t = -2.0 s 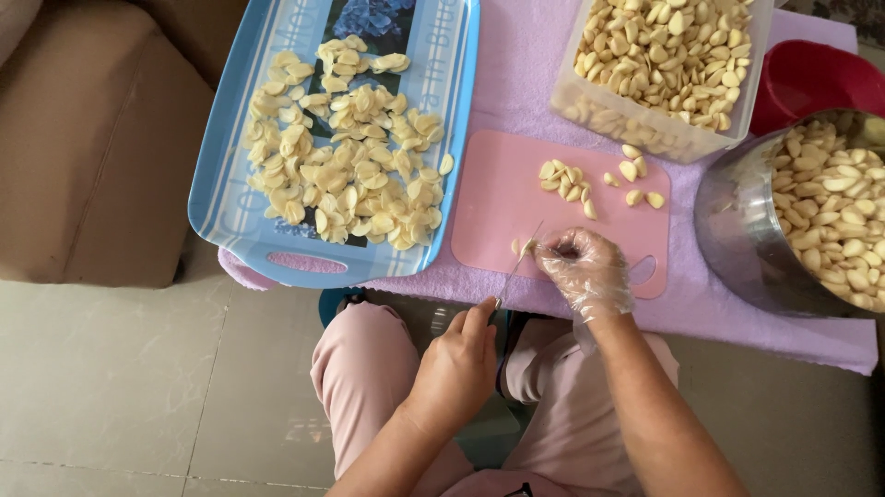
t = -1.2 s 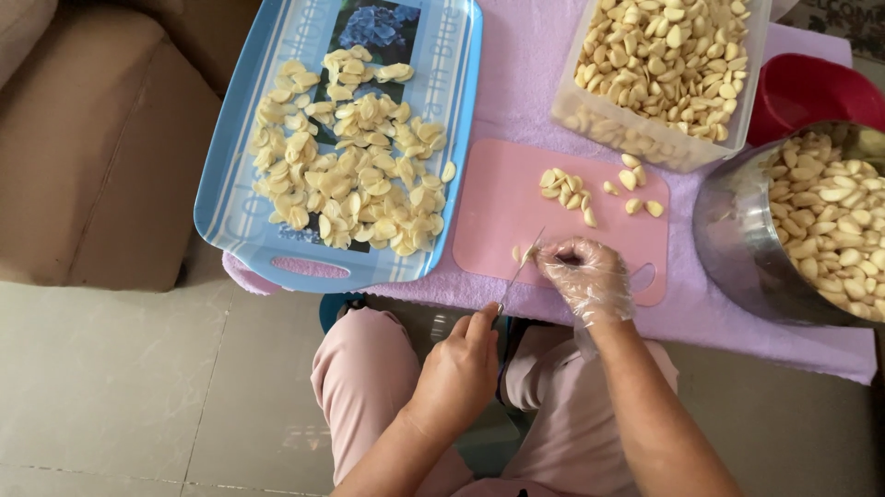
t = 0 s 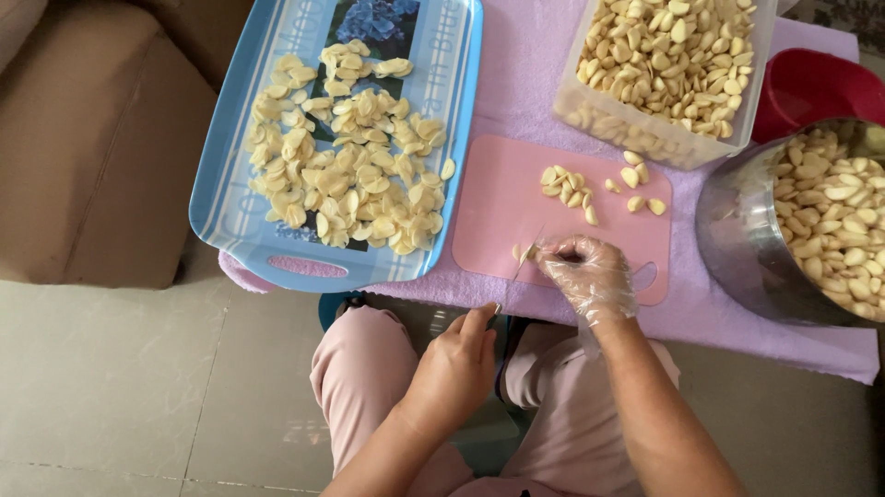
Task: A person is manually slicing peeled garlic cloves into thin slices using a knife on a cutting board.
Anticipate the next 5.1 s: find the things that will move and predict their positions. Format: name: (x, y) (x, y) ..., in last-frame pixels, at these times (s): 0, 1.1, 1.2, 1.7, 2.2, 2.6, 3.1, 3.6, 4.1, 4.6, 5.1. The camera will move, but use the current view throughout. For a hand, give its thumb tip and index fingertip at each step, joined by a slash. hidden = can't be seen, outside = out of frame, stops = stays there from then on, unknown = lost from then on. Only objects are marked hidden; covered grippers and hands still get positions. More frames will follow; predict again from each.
small knife with dark handle: (505, 294) (506, 292) (505, 294) (510, 288) (516, 278) (511, 286) (511, 289) (514, 284) (512, 282) (510, 292) (512, 290)
left hand: (488, 340)/(490, 306) (488, 342)/(487, 307) (488, 342)/(487, 307) (494, 335)/(493, 302) (502, 317)/(503, 293) (495, 334)/(493, 300) (496, 337)/(493, 302) (499, 331)/(498, 297) (496, 323)/(498, 299) (497, 337)/(494, 305) (497, 336)/(496, 304)

